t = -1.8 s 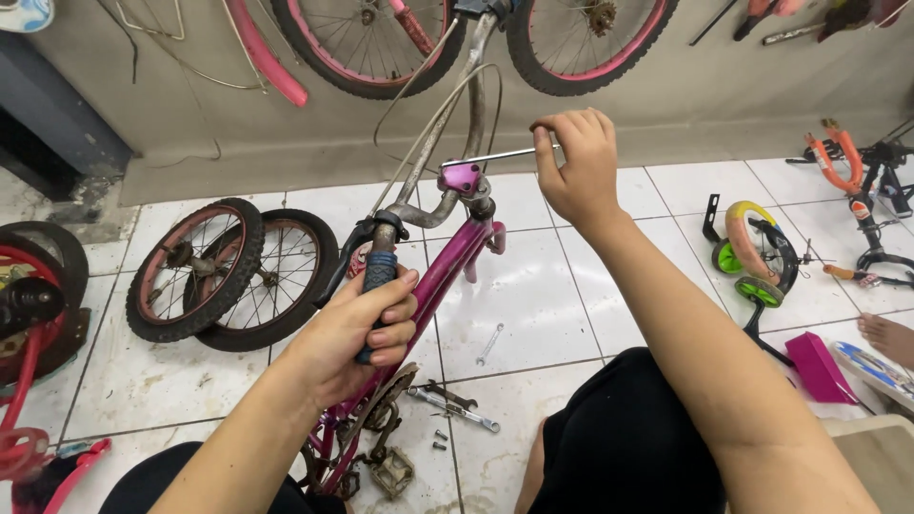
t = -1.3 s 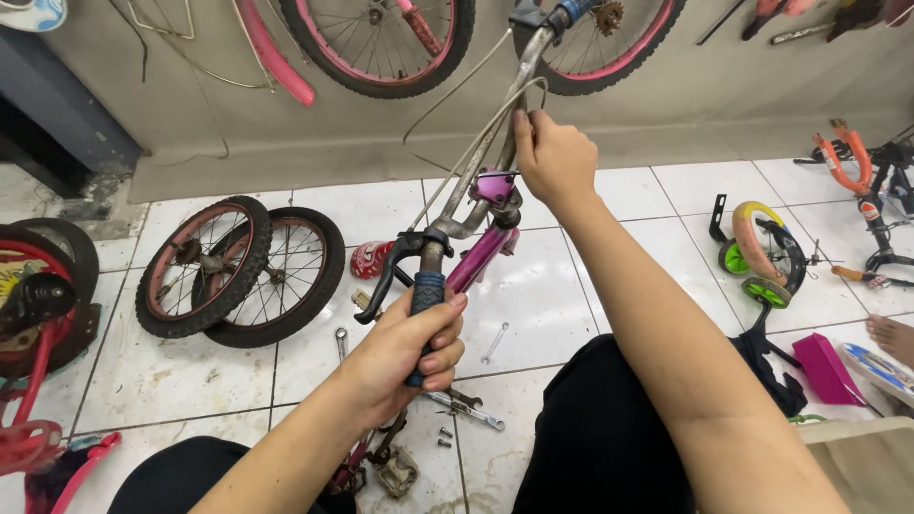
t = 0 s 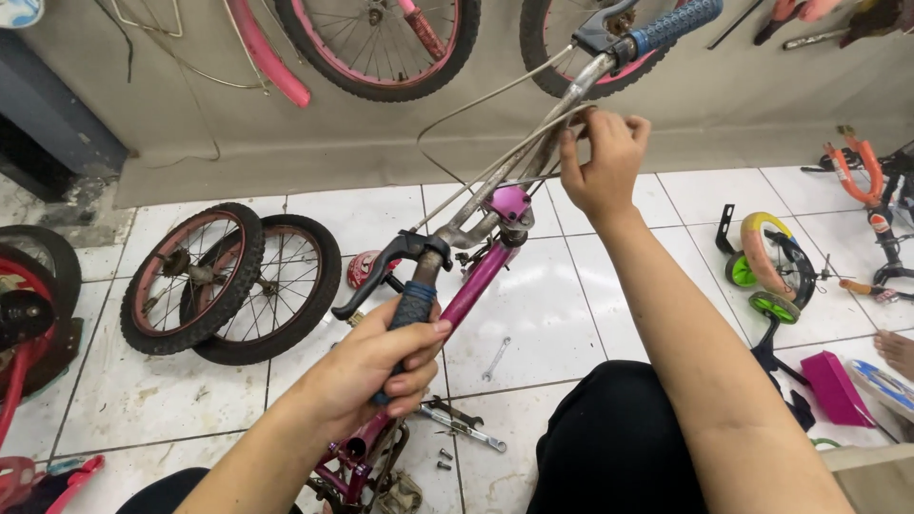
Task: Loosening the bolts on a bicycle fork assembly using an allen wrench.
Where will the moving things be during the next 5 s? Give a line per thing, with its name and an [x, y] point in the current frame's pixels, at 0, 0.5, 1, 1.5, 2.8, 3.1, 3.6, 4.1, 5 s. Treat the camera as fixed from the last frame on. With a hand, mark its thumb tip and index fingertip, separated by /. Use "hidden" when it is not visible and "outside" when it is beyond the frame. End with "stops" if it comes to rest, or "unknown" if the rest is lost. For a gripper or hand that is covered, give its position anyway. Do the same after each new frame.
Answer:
magenta bicycle frame with handlebar: [494, 260] [480, 263] [475, 263] [470, 265] [439, 264] [439, 263] [442, 265] [443, 267] [436, 271]
long silver allen wrench: [543, 177] [531, 165] [527, 167] [525, 157] [488, 142] [505, 157] [496, 181] [492, 184] hidden
left hand: [452, 328]/[425, 331] [402, 303]/[402, 300] [408, 327]/[410, 322] [423, 337]/[410, 336] [370, 302]/[367, 309] [375, 300]/[365, 311] [379, 305]/[380, 309] [378, 304]/[377, 309] [379, 306]/[377, 317]
right hand: [569, 131]/[574, 131] [551, 168]/[554, 216] [589, 125]/[517, 143] [571, 101]/[540, 106] [467, 155]/[452, 153] [452, 164]/[460, 158] [448, 191]/[457, 180] [448, 190]/[455, 179] [470, 192]/[448, 171]

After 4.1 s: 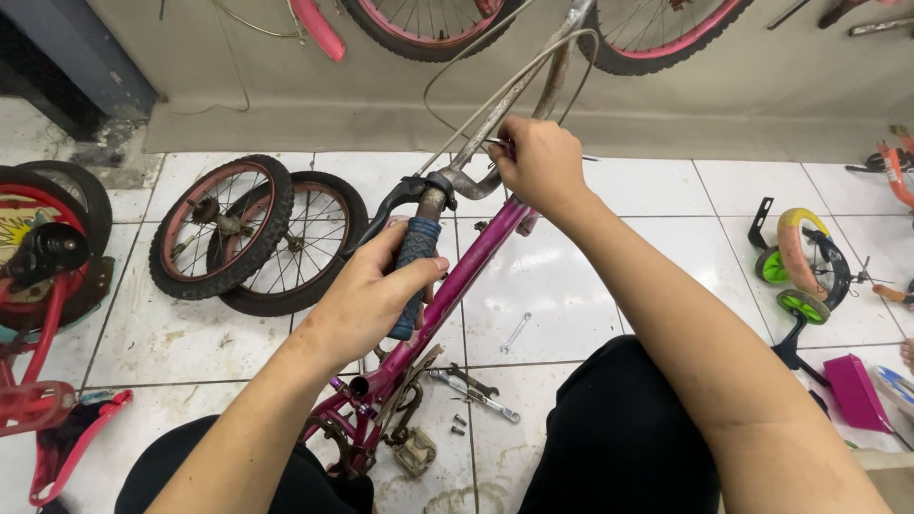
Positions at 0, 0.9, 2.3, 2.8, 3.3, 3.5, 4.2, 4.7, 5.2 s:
long silver allen wrench: [543, 150] hidden [551, 143] [554, 148] [547, 153] [556, 162] [560, 158] [571, 140] [570, 156]
left hand: [434, 258]/[430, 263] [438, 259]/[433, 270] [443, 265]/[436, 269] [445, 268]/[438, 270] [438, 271]/[432, 273] [445, 275]/[438, 274] [456, 272]/[450, 264] [457, 275]/[454, 258] [455, 257]/[455, 253]
right hand: [496, 152]/[504, 142] [524, 155]/[503, 130] [515, 156]/[492, 136] [510, 160]/[488, 139] [505, 149]/[490, 133] [502, 146]/[494, 137] [512, 141]/[535, 157] [529, 128]/[552, 148] [501, 249]/[518, 252]

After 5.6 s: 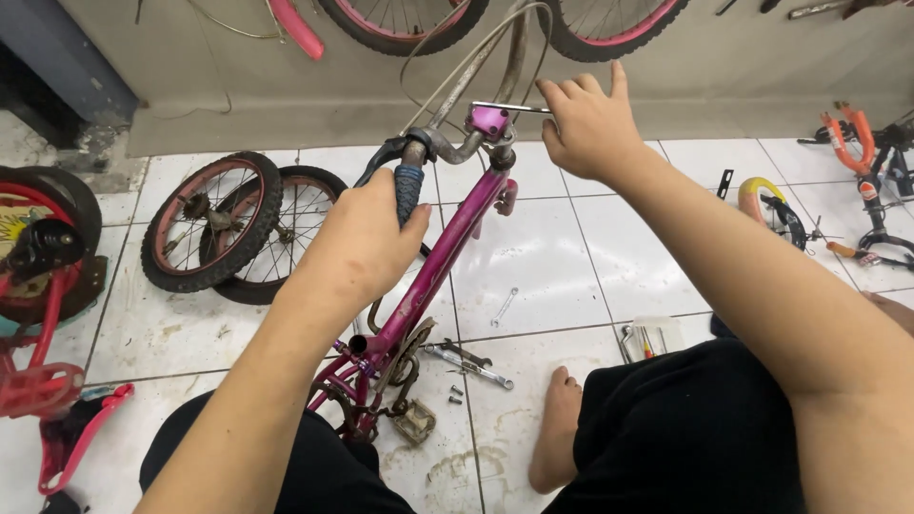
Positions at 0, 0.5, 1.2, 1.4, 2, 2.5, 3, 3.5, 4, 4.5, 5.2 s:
magenta bicycle frame with handlebar: [483, 194] [492, 197] [504, 186] [503, 182] [495, 182] [514, 186] [513, 190] [512, 189] [500, 186] [485, 176] [483, 180]
long silver allen wrench: [528, 110] [517, 113] [534, 104] [536, 101] [543, 103] [555, 110] [558, 112] [557, 104] [547, 103] [516, 78] [523, 84]
left hand: [422, 206]/[396, 213] [392, 165]/[365, 146] [368, 135]/[353, 119] [365, 140]/[354, 116] [377, 145]/[351, 136] [405, 155]/[380, 146] [405, 155]/[373, 137] [382, 157]/[368, 138] [392, 148]/[359, 141] [372, 156]/[330, 152] [396, 166]/[351, 164]
right hand: [549, 122]/[544, 84] [520, 104]/[548, 144] [514, 131]/[549, 122] [525, 121]/[555, 117] [543, 115]/[578, 113] [545, 136]/[555, 88] [551, 138]/[576, 80] [549, 123]/[579, 95] [543, 112]/[597, 112] [613, 64]/[601, 101] [578, 39]/[506, 68]

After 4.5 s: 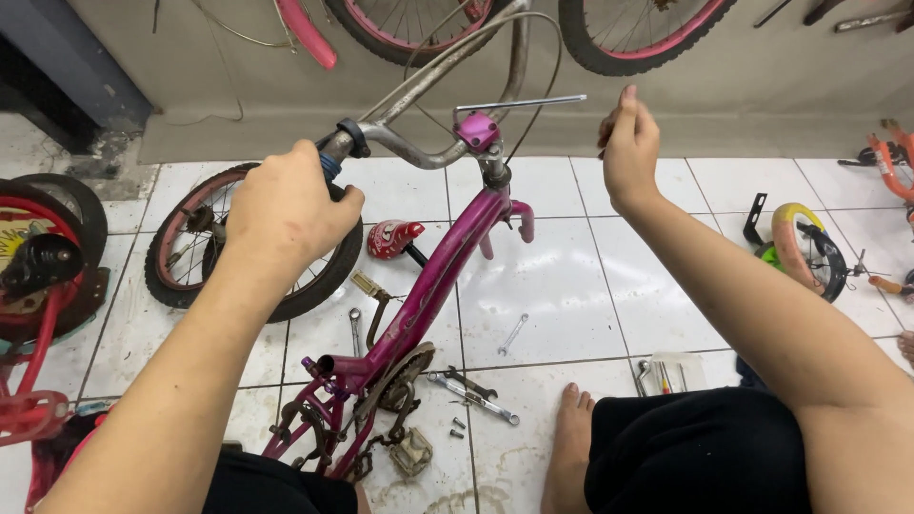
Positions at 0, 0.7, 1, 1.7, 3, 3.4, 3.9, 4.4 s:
magenta bicycle frame with handlebar: [481, 214] [477, 223] [481, 224] [500, 233] [522, 243] [525, 243] [524, 241] [517, 234]
long silver allen wrench: [521, 103] [528, 111] [537, 111] [556, 111] [599, 141] [604, 138] [606, 130] [535, 127]
left hand: [355, 192]/[310, 186] [378, 208]/[330, 202] [385, 216]/[342, 207] [395, 225]/[361, 215] [413, 189]/[380, 194] [416, 181]/[382, 187] [420, 190]/[384, 195] [416, 231]/[381, 219]
right hand: [632, 91]/[617, 130] [592, 65]/[510, 92] [603, 62]/[524, 98] [614, 57]/[593, 72] [555, 145]/[563, 146] [559, 143]/[571, 142] [558, 125]/[562, 124] [554, 146]/[540, 127]

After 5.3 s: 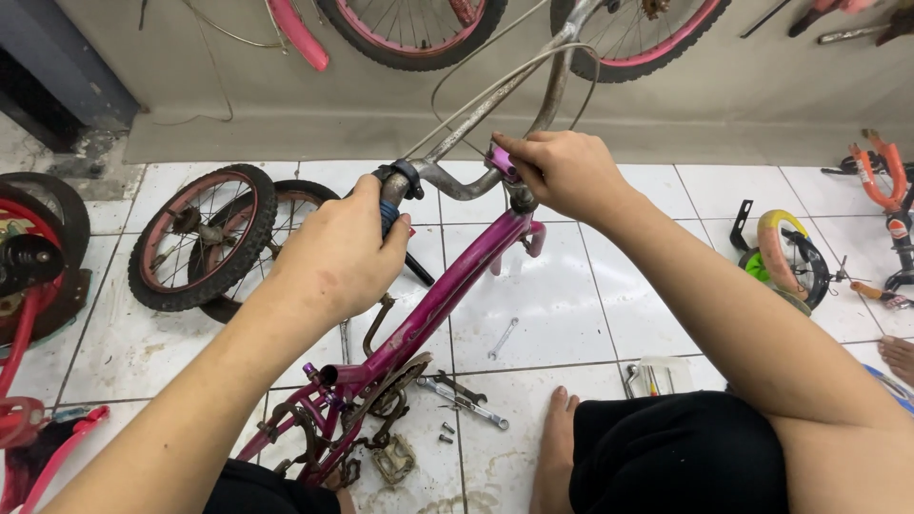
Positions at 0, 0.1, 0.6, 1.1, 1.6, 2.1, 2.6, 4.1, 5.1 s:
magenta bicycle frame with handlebar: [500, 236] [499, 236] [497, 242] [504, 216] [507, 192] [526, 193] [533, 199] [544, 197] [536, 193]
long silver allen wrench: [539, 148] [540, 150] [545, 158] [548, 157] [559, 140] [586, 156] [586, 156] [596, 120] [579, 115]
left hand: [393, 218]/[372, 209] [396, 220]/[374, 211] [396, 221]/[375, 216] [398, 235]/[364, 208] [408, 234]/[373, 211] [451, 244]/[398, 208] [462, 238]/[411, 214] [483, 278]/[434, 232] [458, 264]/[421, 229]
right hand: [517, 158]/[500, 144] [518, 160]/[500, 144] [513, 159]/[497, 137] [482, 145]/[510, 147] [500, 142]/[521, 142] [566, 279]/[569, 276] [627, 190]/[589, 206] [642, 57]/[587, 103] [649, 58]/[592, 100]

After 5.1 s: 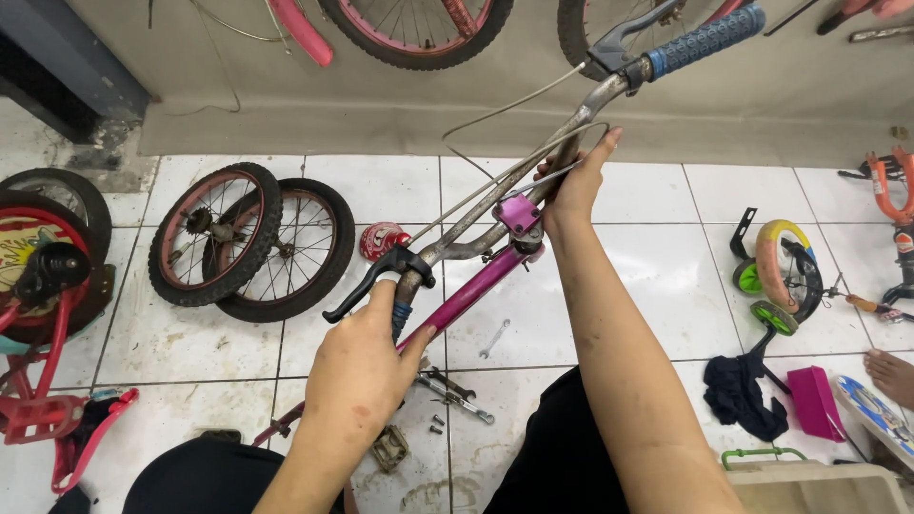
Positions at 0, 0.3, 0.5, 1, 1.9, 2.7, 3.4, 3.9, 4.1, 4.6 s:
magenta bicycle frame with handlebar: [500, 266] [495, 258] [484, 256] [479, 269] [490, 253] [478, 256] [489, 259] stops
long silver allen wrench: [554, 174] [548, 165] [530, 158] [538, 168] [505, 177] [535, 212] [549, 216] [553, 217] [552, 213] [553, 198]
left hand: [425, 331]/[395, 295] [423, 306]/[381, 265] [375, 295]/[360, 270] [389, 308]/[374, 276] [386, 306]/[375, 276] [391, 308]/[375, 276] [403, 317]/[382, 274] stops
right hand: [620, 130]/[567, 161] [605, 127]/[539, 153] [560, 139]/[550, 145] [512, 177]/[497, 162] [510, 193]/[505, 180] [495, 201]/[487, 186] [493, 208]/[488, 201] [501, 205]/[494, 194] [509, 200]/[498, 191] [499, 196]/[496, 185]

